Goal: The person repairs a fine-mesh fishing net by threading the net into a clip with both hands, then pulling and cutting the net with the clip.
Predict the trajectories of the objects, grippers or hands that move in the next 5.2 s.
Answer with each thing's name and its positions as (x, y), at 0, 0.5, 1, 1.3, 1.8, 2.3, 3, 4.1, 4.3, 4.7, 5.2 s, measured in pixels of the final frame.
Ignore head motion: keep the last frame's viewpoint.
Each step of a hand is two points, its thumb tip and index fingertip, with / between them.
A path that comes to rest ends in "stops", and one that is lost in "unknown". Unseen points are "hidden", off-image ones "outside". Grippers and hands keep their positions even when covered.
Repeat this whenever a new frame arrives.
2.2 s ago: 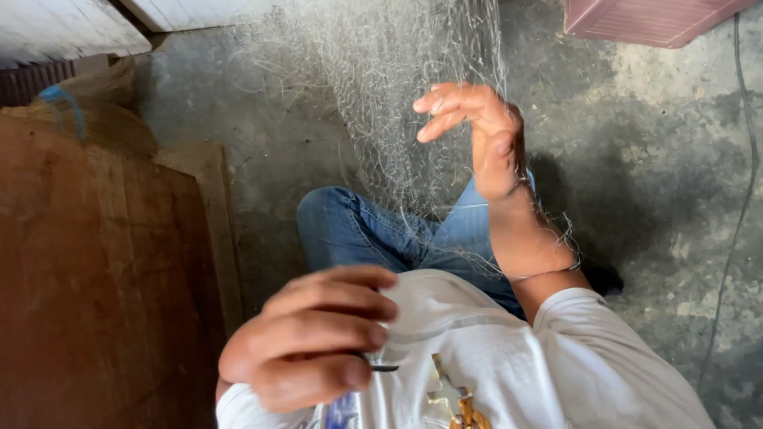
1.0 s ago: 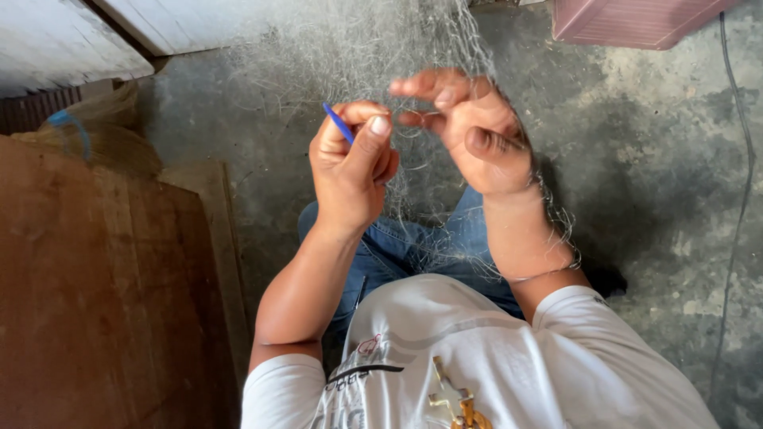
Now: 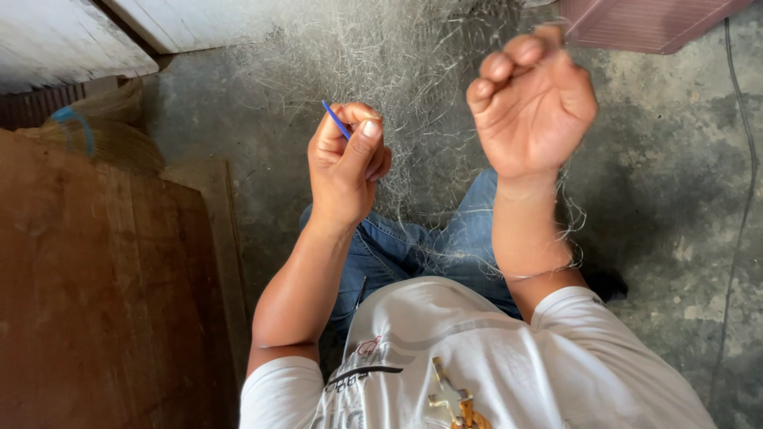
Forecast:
blue plastic netting needle: (347, 133) (346, 134) (355, 134) (363, 140) (365, 134) (375, 133) (478, 293) (413, 122) (407, 110) (473, 129) (562, 232)
translucent fine-mesh fishing net: (399, 72) (393, 73) (395, 75) (397, 77) (399, 78) (412, 80) (415, 88) (411, 75) (408, 71) (404, 70) (393, 86)
left hand: (373, 125)/(373, 125) (373, 125)/(373, 126) (383, 125)/(382, 126) (396, 130)/(392, 134) (395, 125)/(393, 128) (405, 125)/(403, 129) (474, 299)/(487, 282) (410, 125)/(404, 119) (404, 116)/(400, 107) (466, 147)/(459, 123) (583, 267)/(597, 254)
right hand: (558, 59)/(544, 39) (488, 43)/(480, 50) (548, 63)/(526, 84) (453, 85)/(501, 72) (480, 100)/(504, 85) (488, 102)/(508, 94) (487, 120)/(507, 104) (478, 168)/(496, 116) (478, 174)/(493, 119) (480, 172)/(493, 120) (473, 169)/(487, 107)

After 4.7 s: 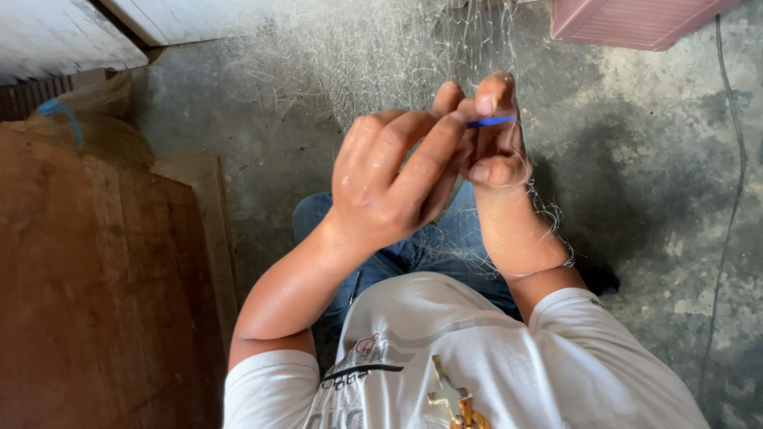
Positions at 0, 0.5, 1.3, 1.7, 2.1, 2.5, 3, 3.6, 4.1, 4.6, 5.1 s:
blue plastic netting needle: (470, 124) (558, 228) (407, 155) (381, 152) (448, 143) (508, 172) (547, 190) (514, 188) (383, 131) (486, 207) (516, 230)
translucent fine-mesh fishing net: (399, 66) (389, 82) (404, 76) (401, 76) (398, 70) (395, 75) (387, 83) (384, 57) (389, 69) (387, 76) (385, 78)
left hand: (462, 142)/(455, 118) (579, 262)/(592, 249) (391, 148)/(397, 130) (372, 149)/(377, 137) (442, 147)/(434, 132) (485, 183)/(499, 155) (519, 191)/(537, 180) (498, 166)/(508, 169) (383, 145)/(361, 148) (493, 193)/(505, 164) (512, 202)/(526, 186)
right hand: (476, 168)/(489, 116) (469, 166)/(483, 103) (531, 129)/(518, 99) (527, 127)/(510, 101) (529, 143)/(482, 117) (495, 129)/(474, 109) (478, 127)/(485, 96) (447, 96)/(445, 107) (462, 122)/(463, 94) (488, 134)/(488, 98) (490, 129)/(493, 99)

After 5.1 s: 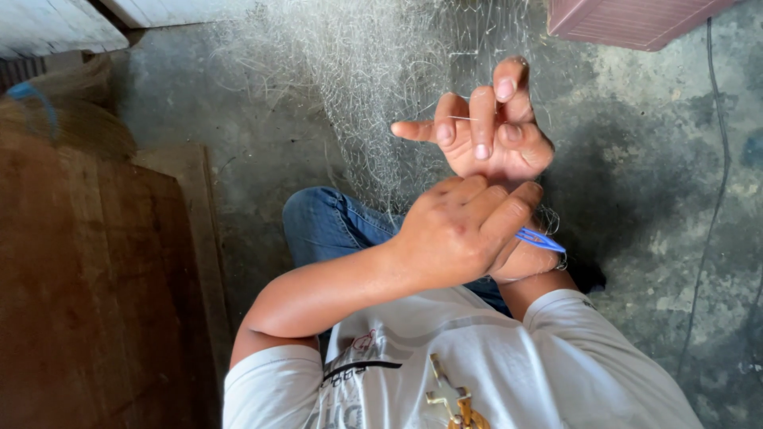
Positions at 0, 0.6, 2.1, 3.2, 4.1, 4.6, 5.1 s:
blue plastic netting needle: (522, 235) (527, 245) (522, 234) (553, 243) (472, 230) (379, 90) (360, 84)
translucent fine-mesh fishing net: (391, 74) (390, 74) (381, 80) (379, 81) (384, 80) (393, 40) (411, 51)
left hand: (519, 206)/(534, 191) (558, 255)/(535, 204) (523, 213)/(529, 197) (547, 213)/(563, 195) (485, 221)/(498, 201) (430, 94)/(431, 78) (408, 84)/(402, 89)
right hand: (499, 131)/(504, 100) (487, 141)/(494, 98) (496, 134)/(497, 96) (474, 144)/(489, 105) (497, 118)/(508, 84) (485, 108)/(484, 86) (479, 95)/(473, 81)

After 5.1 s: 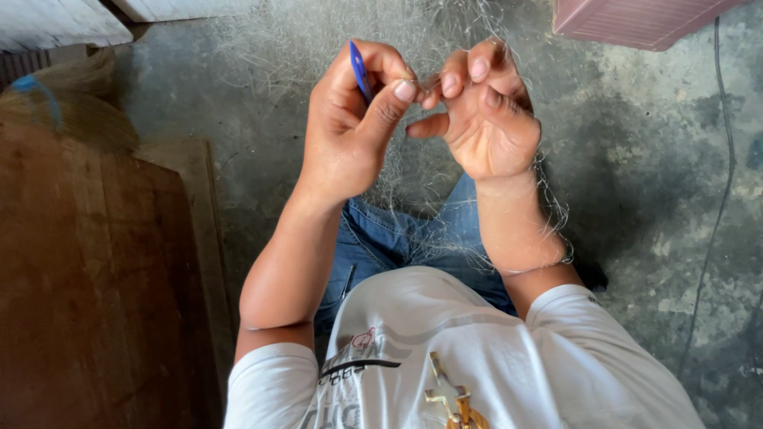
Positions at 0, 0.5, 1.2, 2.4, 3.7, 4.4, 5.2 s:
blue plastic netting needle: (362, 81) (355, 85) (364, 91) (505, 226) (401, 134) (424, 114) (387, 34)
translucent fine-mesh fishing net: (415, 48) (411, 53) (416, 54) (384, 69) (389, 52) (389, 52) (410, 49)
left hand: (411, 82)/(405, 87) (404, 85)/(398, 90) (409, 86)/(405, 90) (511, 229)/(551, 199) (389, 137)/(418, 95) (402, 119)/(417, 114) outside/(353, 3)
right hand: (483, 93)/(477, 79) (501, 82)/(487, 74) (488, 98)/(485, 85) (473, 135)/(496, 95) (503, 93)/(493, 86) (483, 92)/(471, 91) (453, 85)/(451, 77)

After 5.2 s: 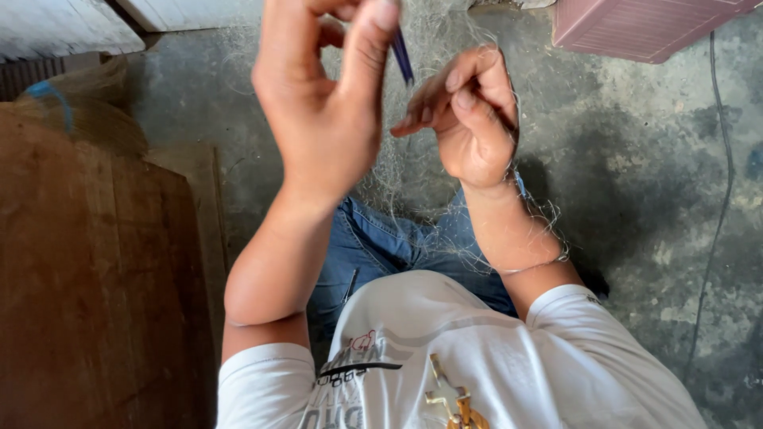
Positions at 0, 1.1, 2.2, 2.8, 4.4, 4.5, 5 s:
blue plastic netting needle: (398, 45) (400, 99) (326, 47) (301, 55) (440, 91) (435, 94) (451, 76)
translucent fine-mesh fishing net: (417, 60) (409, 48) (409, 72) (403, 72) (397, 47) (399, 44) (401, 20)
left hand: (377, 4)/(368, 17) (437, 105)/(437, 114) (368, 40)/(367, 49) (328, 40)/(343, 53) (426, 96)/(434, 89) (430, 94)/(438, 96) (456, 67)/(461, 59)
right hand: (458, 94)/(455, 87) (480, 110)/(493, 87) (495, 128)/(519, 94) (496, 139)/(531, 98) (493, 73)/(482, 77) (494, 69)/(482, 75) (469, 75)/(463, 74)

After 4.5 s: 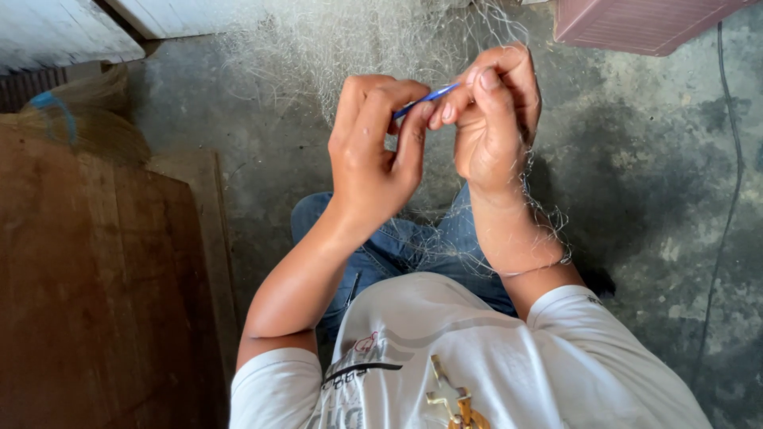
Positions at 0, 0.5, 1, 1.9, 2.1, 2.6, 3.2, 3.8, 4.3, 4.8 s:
blue plastic netting needle: (423, 101) (438, 84) (411, 76) (362, 63) (340, 36) (309, 6) (279, 12) (344, 65) (325, 91) (321, 100)
translucent fine-mesh fishing net: (387, 50) (389, 26) (382, 77) (400, 84) (395, 79) (396, 75) (391, 76) (409, 66) (401, 70) (394, 72)
left hand: (419, 102)/(427, 103) (442, 75)/(447, 67) unknown
right hand: (484, 74)/(473, 79) (460, 79)/(454, 78) (484, 73)/(469, 79) (494, 84)/(485, 76) (480, 95)/(489, 71) (485, 98)/(498, 77) (491, 101)/(509, 88) (544, 128)/(488, 99) (543, 105)/(514, 88) (535, 100)/(520, 92)

